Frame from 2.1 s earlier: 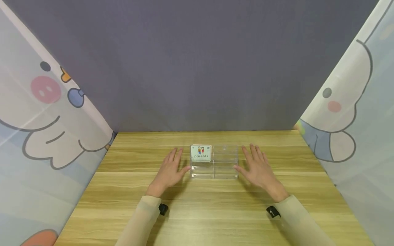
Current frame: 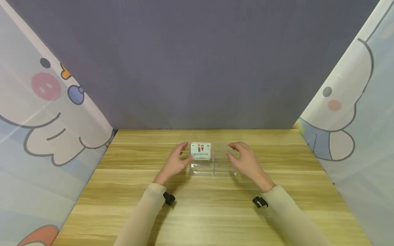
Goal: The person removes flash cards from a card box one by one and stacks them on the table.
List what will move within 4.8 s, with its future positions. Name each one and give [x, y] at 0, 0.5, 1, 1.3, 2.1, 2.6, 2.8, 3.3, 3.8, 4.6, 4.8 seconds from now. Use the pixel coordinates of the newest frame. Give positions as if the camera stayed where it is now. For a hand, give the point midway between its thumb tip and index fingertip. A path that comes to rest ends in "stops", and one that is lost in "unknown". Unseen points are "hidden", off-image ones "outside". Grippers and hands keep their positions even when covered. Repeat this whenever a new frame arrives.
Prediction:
right hand: [228, 151] [223, 148] [219, 148] [217, 148] [212, 147] [209, 147] [209, 147] [208, 147] [207, 148] [208, 146] [209, 145]

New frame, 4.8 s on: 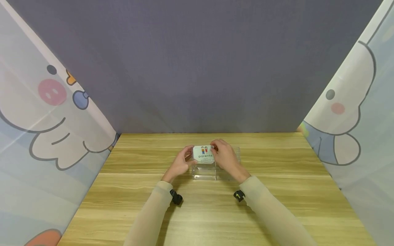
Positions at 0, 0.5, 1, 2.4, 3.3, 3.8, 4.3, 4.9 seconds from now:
white "parents" flash card: [204, 154] [205, 152] [206, 152] [213, 152] [221, 158] [224, 161] [225, 166] [227, 169]
right hand: [211, 149] [211, 148] [213, 147] [220, 146] [229, 152] [232, 155] [234, 159] [236, 162]

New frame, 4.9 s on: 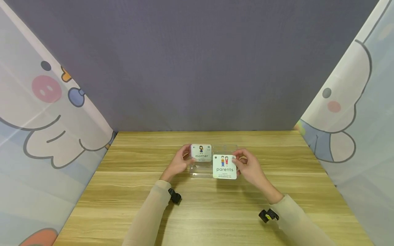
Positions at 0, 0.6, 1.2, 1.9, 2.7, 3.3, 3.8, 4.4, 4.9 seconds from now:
white "parents" flash card: [225, 167] [225, 172] [224, 178] [225, 184] [225, 190] [226, 191] [227, 194] stops
right hand: [234, 160] [234, 167] [232, 173] [232, 179] [232, 185] [233, 187] [234, 190] [234, 192] [235, 186]

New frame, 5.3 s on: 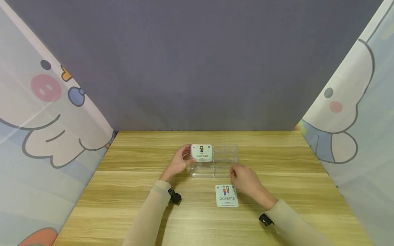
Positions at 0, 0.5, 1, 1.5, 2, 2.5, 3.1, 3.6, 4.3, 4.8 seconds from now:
right hand: [233, 179] [230, 172] [227, 165] [224, 159] [221, 155] [218, 151] [213, 147] [211, 146] [208, 147] [206, 148]

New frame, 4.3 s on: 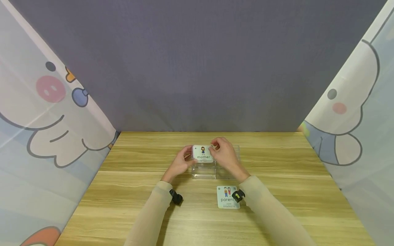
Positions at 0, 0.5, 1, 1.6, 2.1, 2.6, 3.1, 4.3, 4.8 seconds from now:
white "mother" flash card: [203, 154] [203, 154] [203, 154] [205, 153] [206, 152] [206, 150] [208, 151] [217, 154] [220, 154]
right hand: [209, 148] [208, 149] [208, 150] [210, 149] [211, 147] [211, 146] [213, 146] [223, 148] [227, 148]

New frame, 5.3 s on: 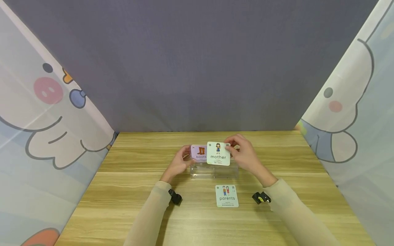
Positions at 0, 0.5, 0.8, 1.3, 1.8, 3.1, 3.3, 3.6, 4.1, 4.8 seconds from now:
white "mother" flash card: [219, 154] [220, 155] [222, 156] [225, 159] [228, 162] [228, 172] [228, 173] [227, 175] [227, 180] [228, 184]
right hand: [226, 147] [228, 148] [230, 150] [234, 153] [236, 155] [236, 165] [236, 167] [234, 169] [234, 173] [234, 178]

